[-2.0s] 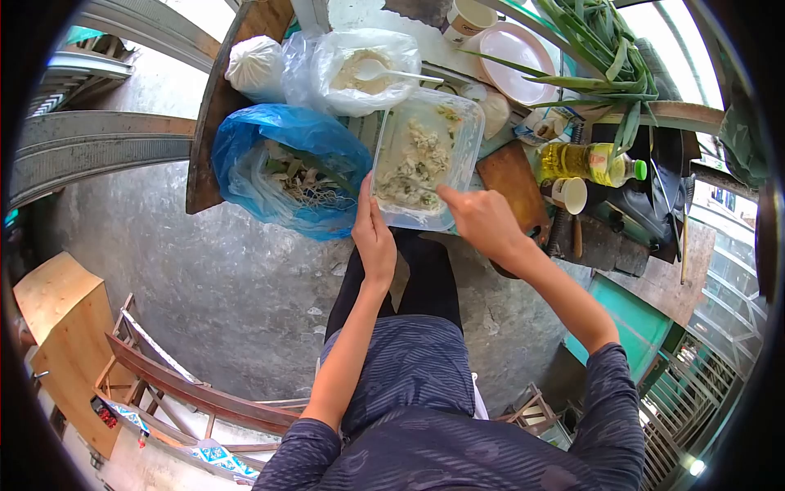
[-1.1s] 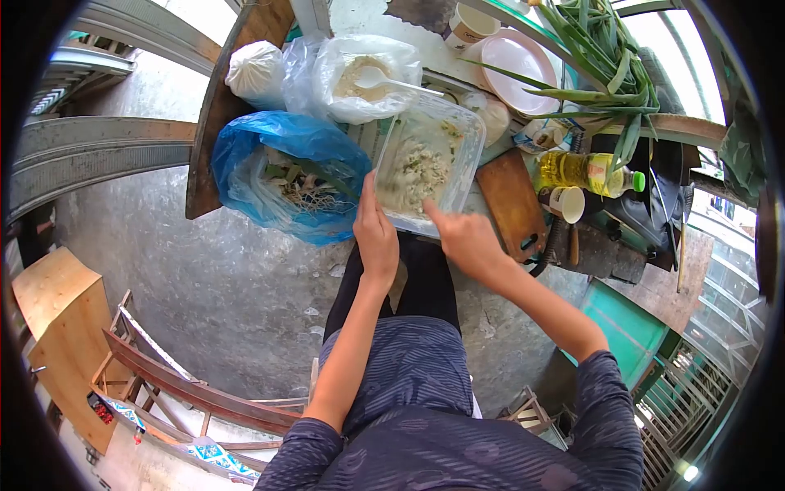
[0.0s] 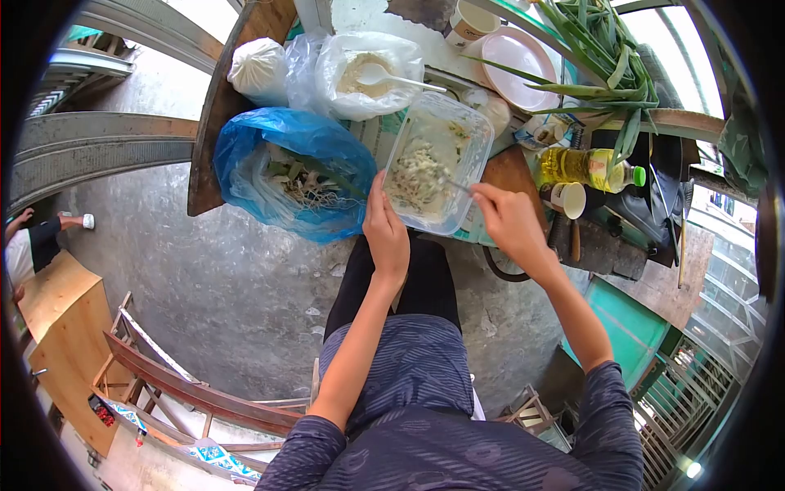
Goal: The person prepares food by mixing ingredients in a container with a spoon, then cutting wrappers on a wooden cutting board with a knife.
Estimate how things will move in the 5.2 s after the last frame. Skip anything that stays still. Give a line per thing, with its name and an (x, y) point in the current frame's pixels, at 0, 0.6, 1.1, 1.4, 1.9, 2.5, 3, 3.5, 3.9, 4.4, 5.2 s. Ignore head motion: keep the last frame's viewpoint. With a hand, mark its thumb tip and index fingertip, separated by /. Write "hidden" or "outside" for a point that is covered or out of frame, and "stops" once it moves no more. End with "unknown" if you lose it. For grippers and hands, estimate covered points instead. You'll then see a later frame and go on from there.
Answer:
metal mixing spoon: (454, 184) (449, 189) (455, 175) (428, 180) (452, 185) (453, 189) (419, 178) (453, 213) (454, 146) (458, 189) (447, 185)
right hand: (478, 198)/(473, 190) (471, 206)/(465, 197) (481, 192)/(476, 182) (453, 201)/(447, 192) (485, 211)/(473, 193) (490, 217)/(481, 200) (448, 212)/(430, 184) (475, 249)/(459, 216) (476, 180)/(470, 156) (487, 214)/(478, 201) (470, 208)/(462, 187)

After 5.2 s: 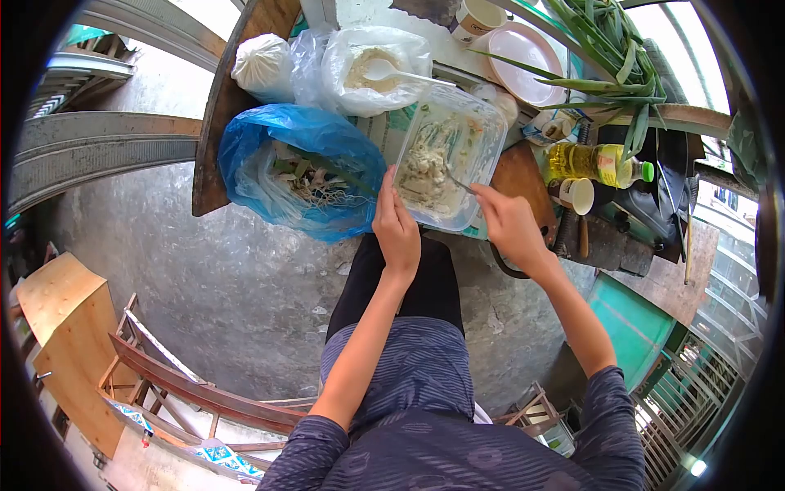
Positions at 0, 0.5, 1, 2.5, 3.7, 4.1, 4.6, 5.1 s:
metal mixing spoon: (457, 182) (444, 186) (450, 171) (465, 198) (449, 194) (481, 168) (484, 168) (458, 206)
right hand: (481, 204)/(472, 183) (476, 206)/(459, 184) (472, 199)/(458, 173) (472, 200)/(462, 197) (464, 195)/(453, 203) (501, 186)/(490, 173) (515, 197)/(502, 173) (477, 207)/(463, 210)

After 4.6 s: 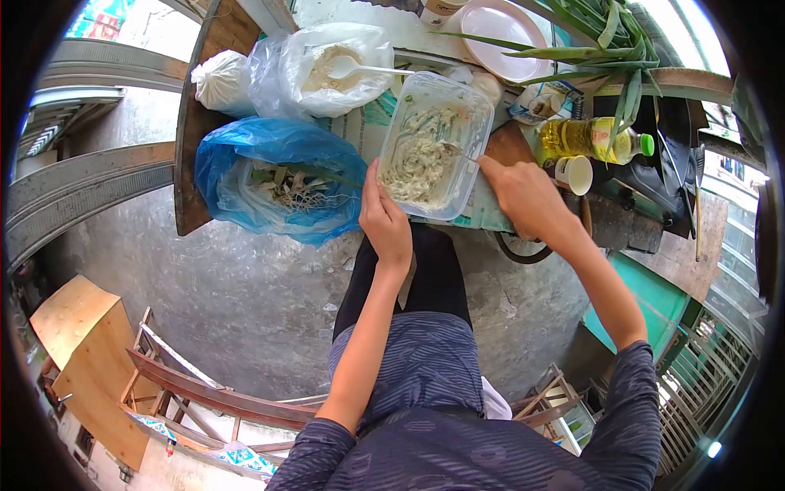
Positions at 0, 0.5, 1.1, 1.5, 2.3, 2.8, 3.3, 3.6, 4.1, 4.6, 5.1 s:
metal mixing spoon: (464, 155) (440, 198) (500, 166) (436, 194) (466, 118) (467, 125) (449, 145) (433, 145) (469, 132) (456, 193) (451, 184)
left hand: (376, 183)/(374, 160) (380, 186)/(377, 163) (379, 183)/(377, 161) (380, 186)/(379, 162) (383, 179)/(383, 164) (394, 144)/(393, 130) (379, 167)/(378, 145) (374, 164)/(372, 145) (391, 165)/(387, 142) (389, 169)/(384, 147) (381, 161)/(376, 147)
right hand: (500, 183)/(484, 159) (460, 197)/(447, 201) (529, 200)/(524, 176) (464, 218)/(447, 198) (494, 140)/(485, 125) (493, 152)/(481, 129) (482, 176)/(461, 143) (461, 177)/(441, 146) (500, 165)/(484, 139) (478, 198)/(473, 196) (468, 193)/(460, 185)

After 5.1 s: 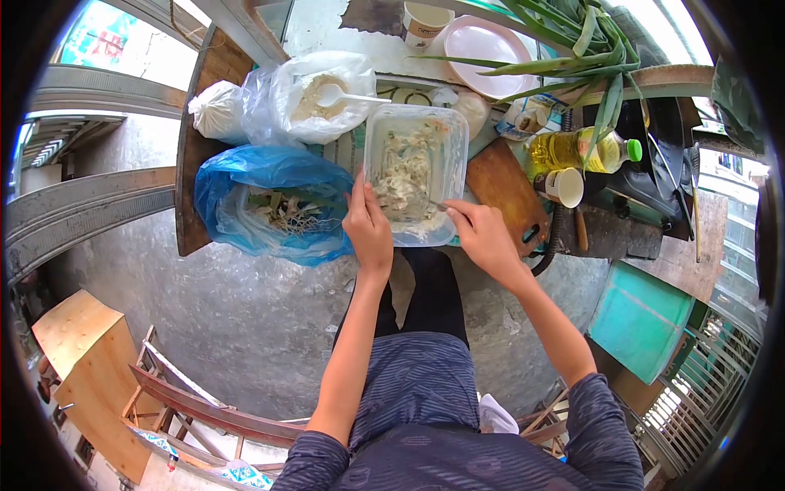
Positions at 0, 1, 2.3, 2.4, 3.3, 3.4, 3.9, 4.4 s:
metal mixing spoon: (437, 205) (409, 217) (435, 176) (443, 145) (449, 216) (429, 218) (427, 206) (432, 208)
right hand: (453, 212)/(447, 205) (427, 247)/(414, 221) (463, 197)/(446, 176) (468, 181)/(454, 162) (480, 231)/(466, 217) (460, 237)/(445, 224) (450, 220)/(438, 209) (455, 224)/(448, 216)

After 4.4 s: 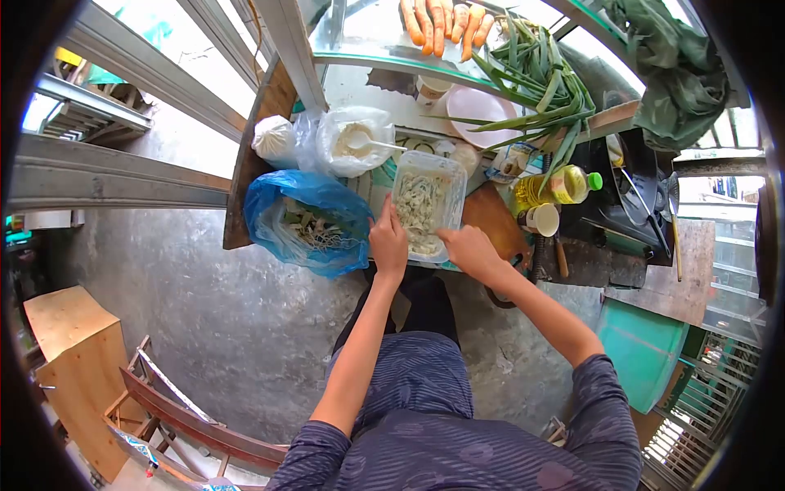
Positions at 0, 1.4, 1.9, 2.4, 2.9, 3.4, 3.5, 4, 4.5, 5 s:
metal mixing spoon: (432, 232) (442, 200) (443, 191) (444, 244) (460, 193) (447, 197) (439, 237) (428, 242) (427, 242) (462, 197)
right hand: (450, 245)/(444, 239) (454, 215)/(447, 200) (461, 207)/(463, 203) (447, 235)/(441, 243) (462, 195)/(463, 188) (455, 213)/(454, 209) (452, 246)/(450, 241) (449, 251)/(446, 246) (445, 255)/(439, 248) (468, 201)/(470, 197)

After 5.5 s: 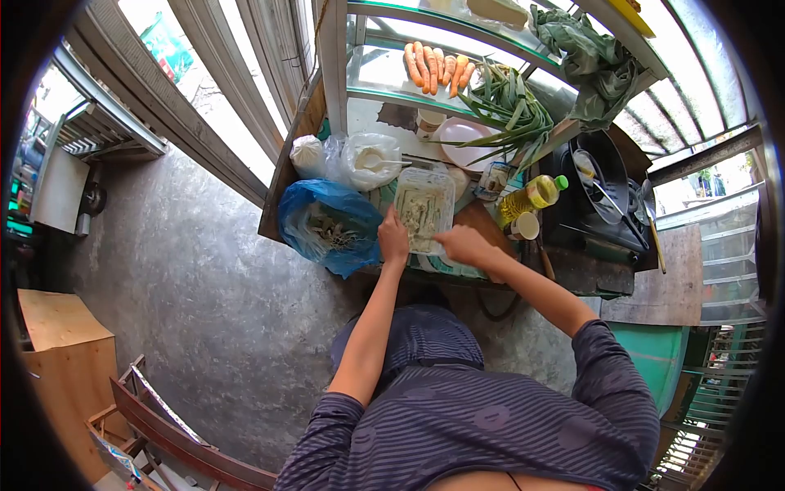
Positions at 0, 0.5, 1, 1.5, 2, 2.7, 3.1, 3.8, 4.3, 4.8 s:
clear plastic container of batter: (423, 210) (419, 211) (418, 206) (426, 208) (450, 200) (472, 201) stops
metal mixing spoon: (426, 237) (421, 242) (417, 229) (436, 186) (443, 184) stops
plastic pack of pastry wrappers: (497, 12) (497, 12) (497, 12) (497, 12) (497, 12) (495, 7) (511, 33) (495, 218) (488, 238) (493, 237)
left hand: (394, 210)/(394, 204) (390, 211)/(387, 202) (385, 208)/(382, 201) (390, 207)/(383, 201) (408, 230)/(400, 217) (420, 214)/(417, 200) (457, 95)/(473, 98) (449, 174)/(491, 186) (455, 190)/(498, 204) (460, 191)/(504, 203)
right hand: (446, 244)/(434, 238) (440, 247)/(431, 243) (429, 237)/(422, 235) (436, 187)/(442, 184) (502, 194)/(489, 183) outside (541, 21)/(535, 7) (548, 195)/(547, 173) (525, 242)/(524, 223) (529, 236)/(527, 222)

